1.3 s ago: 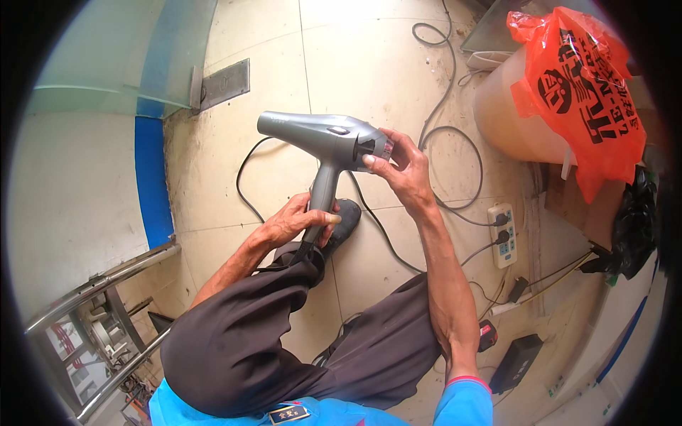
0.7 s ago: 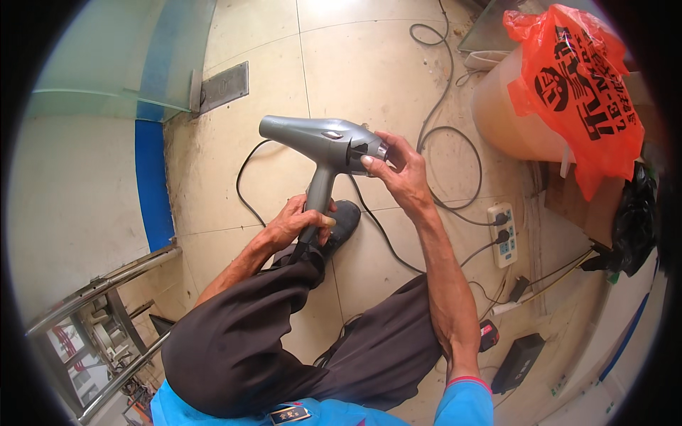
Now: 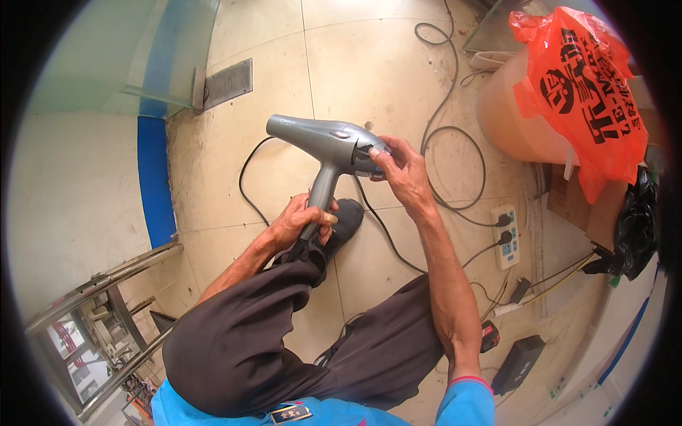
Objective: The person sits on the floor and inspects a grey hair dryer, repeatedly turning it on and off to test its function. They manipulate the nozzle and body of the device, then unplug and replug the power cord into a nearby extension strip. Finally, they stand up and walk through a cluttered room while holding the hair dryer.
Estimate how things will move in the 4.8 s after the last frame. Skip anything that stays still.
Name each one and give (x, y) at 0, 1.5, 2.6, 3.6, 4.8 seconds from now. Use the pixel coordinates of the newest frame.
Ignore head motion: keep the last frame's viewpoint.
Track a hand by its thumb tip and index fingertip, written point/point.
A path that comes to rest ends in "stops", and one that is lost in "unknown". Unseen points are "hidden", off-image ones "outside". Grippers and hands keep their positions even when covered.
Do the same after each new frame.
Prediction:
grey hair dryer: (335, 149) (334, 148) (329, 147) (317, 134) (397, 104)
left hand: (326, 219)/(333, 212) (326, 218)/(333, 211) (316, 208)/(330, 205) (314, 195)/(329, 191) (354, 171)/(346, 156)
right hand: (372, 151)/(377, 140) (372, 144)/(377, 145) (392, 132)/(378, 141) (349, 154)/(342, 174) (353, 131)/(358, 127)

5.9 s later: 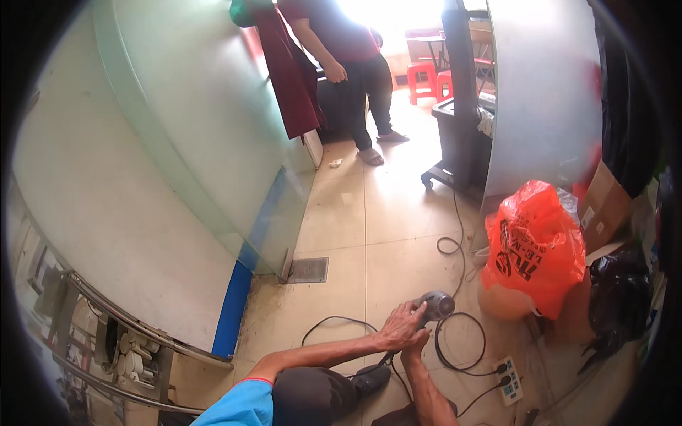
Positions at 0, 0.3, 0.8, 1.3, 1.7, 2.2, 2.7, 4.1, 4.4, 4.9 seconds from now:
grey hair dryer: (434, 307) (426, 304) (419, 302) (413, 303) (406, 303) (399, 301) (394, 300) (381, 301) (380, 299) (385, 295)
left hand: (428, 331)/(426, 302) (411, 317)/(408, 295) (390, 316)/(385, 316) (387, 310)/(384, 309) (372, 284)/(374, 284) (378, 285)/(382, 276) (378, 288)/(383, 277) (394, 288)/(392, 267) (390, 287)/(386, 267) (370, 276)/(367, 264)
right hand: (413, 318)/(406, 319) (404, 317)/(401, 317) (396, 320)/(397, 324) (393, 322)/(395, 332) (387, 327)/(391, 336) (381, 325)/(388, 332) (378, 324)/(385, 329) (373, 328)/(381, 327) (372, 329)/(381, 328) (379, 323)/(388, 327)

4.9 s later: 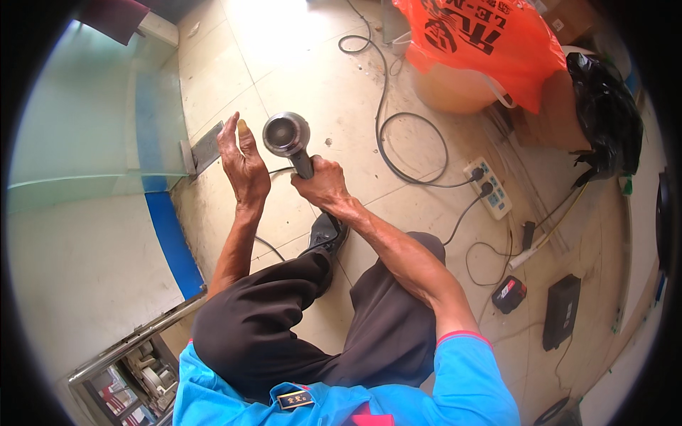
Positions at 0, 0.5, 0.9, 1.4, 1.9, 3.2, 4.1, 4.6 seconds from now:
grey hair dryer: (288, 137) (306, 128) (325, 115) (335, 99) (343, 92) (331, 98) (322, 105) (308, 114)
left hand: (244, 127)/(238, 113) (267, 135)/(257, 115) (300, 157)/(300, 166) (339, 181)/(342, 191) (337, 176)/(341, 180) (344, 182)/(344, 191) (281, 144)/(261, 125) (316, 129)/(286, 84)
right hand: (296, 174)/(310, 173) (293, 170)/(303, 176) (306, 149)/(312, 159) (314, 137)/(315, 139) (315, 143)/(315, 150) (310, 150)/(322, 157) (309, 158)/(319, 161) (293, 171)/(305, 170)

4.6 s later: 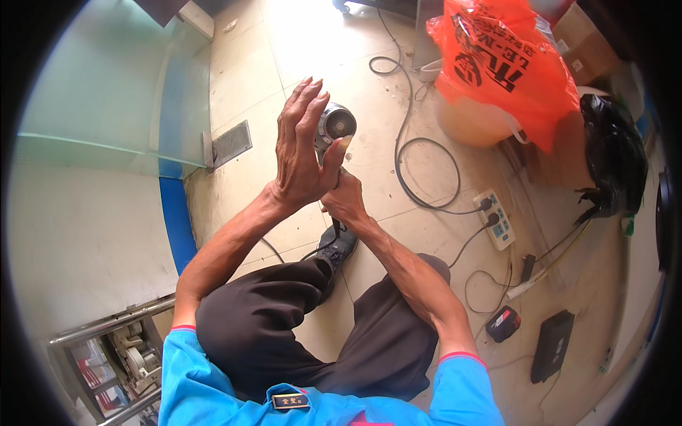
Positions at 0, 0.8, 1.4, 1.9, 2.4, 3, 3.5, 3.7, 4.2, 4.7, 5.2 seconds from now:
grey hair dryer: (335, 128) (359, 114) (361, 109) (352, 108) (306, 127) (265, 143) (276, 154) (282, 147) (269, 133) (264, 135) (259, 135)
left hand: (347, 142)/(328, 96) (342, 79)/(321, 54) (311, 124)/(298, 97) (292, 175)/(275, 143) (187, 182)/(200, 160) (225, 172)/(256, 166) (239, 175)/(269, 168) (248, 173)/(274, 169) (294, 204)/(305, 192) (305, 236)/(325, 222) (311, 239)/(324, 221)
right hand: (313, 180)/(323, 181) (335, 169)/(332, 170) (336, 167)/(327, 168) (320, 169)/(322, 166) (310, 171)/(321, 166) (293, 170)/(300, 164) (306, 180)/(316, 175) (309, 184)/(316, 173) (275, 190)/(289, 172) (263, 185)/(276, 175) (277, 163)/(274, 180)

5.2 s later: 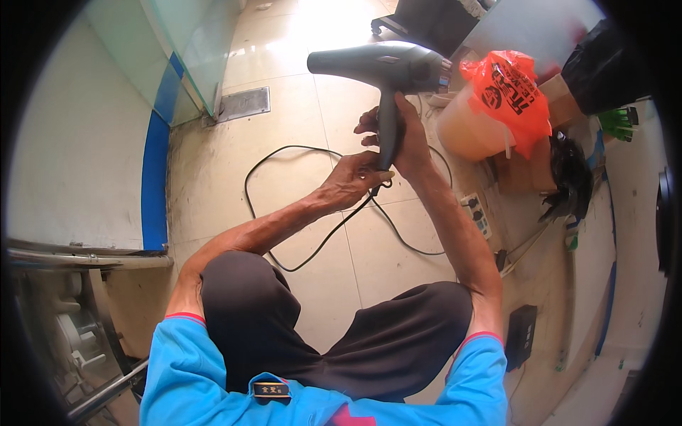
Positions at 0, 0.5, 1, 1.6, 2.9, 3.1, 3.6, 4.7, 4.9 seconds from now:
grey hair dryer: (386, 72) (394, 74) (397, 76) (389, 79) (381, 81) (381, 80) (380, 82) stops
left hand: (391, 175)/(391, 169) (391, 176)/(390, 171) (390, 176)/(388, 172) (389, 184)/(387, 172) (386, 189)/(380, 175) (386, 190)/(381, 176) (386, 190)/(381, 176) (385, 190)/(379, 179) (382, 185)/(378, 179)
right hand: (397, 97)/(374, 114) (398, 95)/(376, 112) (389, 98)/(375, 110) (373, 109)/(369, 119) (372, 113)/(367, 130) (371, 114)/(366, 131) (371, 113)/(366, 131) (365, 117)/(362, 135) (363, 119)/(360, 136)

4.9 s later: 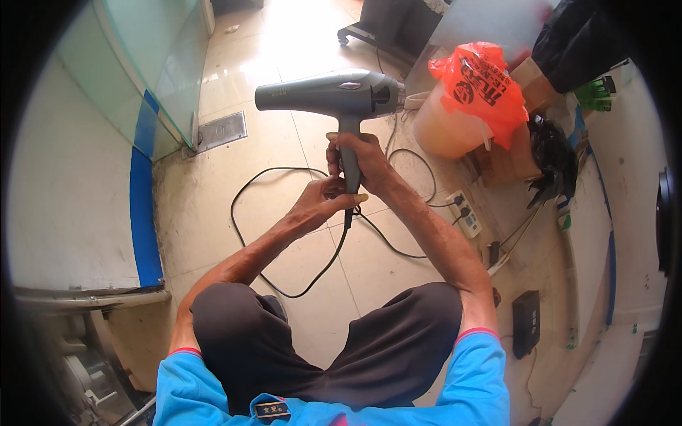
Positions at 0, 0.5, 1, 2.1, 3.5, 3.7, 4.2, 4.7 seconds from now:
grey hair dryer: (343, 100) (327, 108) (319, 114) (318, 116) (356, 118) (341, 116) (330, 124) (324, 127)
left hand: (361, 200)/(357, 193) (354, 202)/(354, 193) (353, 208)/(346, 192) (353, 209)/(345, 192) (333, 196)/(320, 170) (340, 197)/(332, 184) (343, 202)/(336, 204) (338, 203)/(332, 206)
right hand: (333, 137)/(333, 153) (321, 150)/(317, 161) (315, 162)/(310, 171) (313, 163)/(309, 173) (321, 160)/(317, 163) (317, 156)/(316, 162) (311, 154)/(316, 165) (309, 154)/(314, 169)

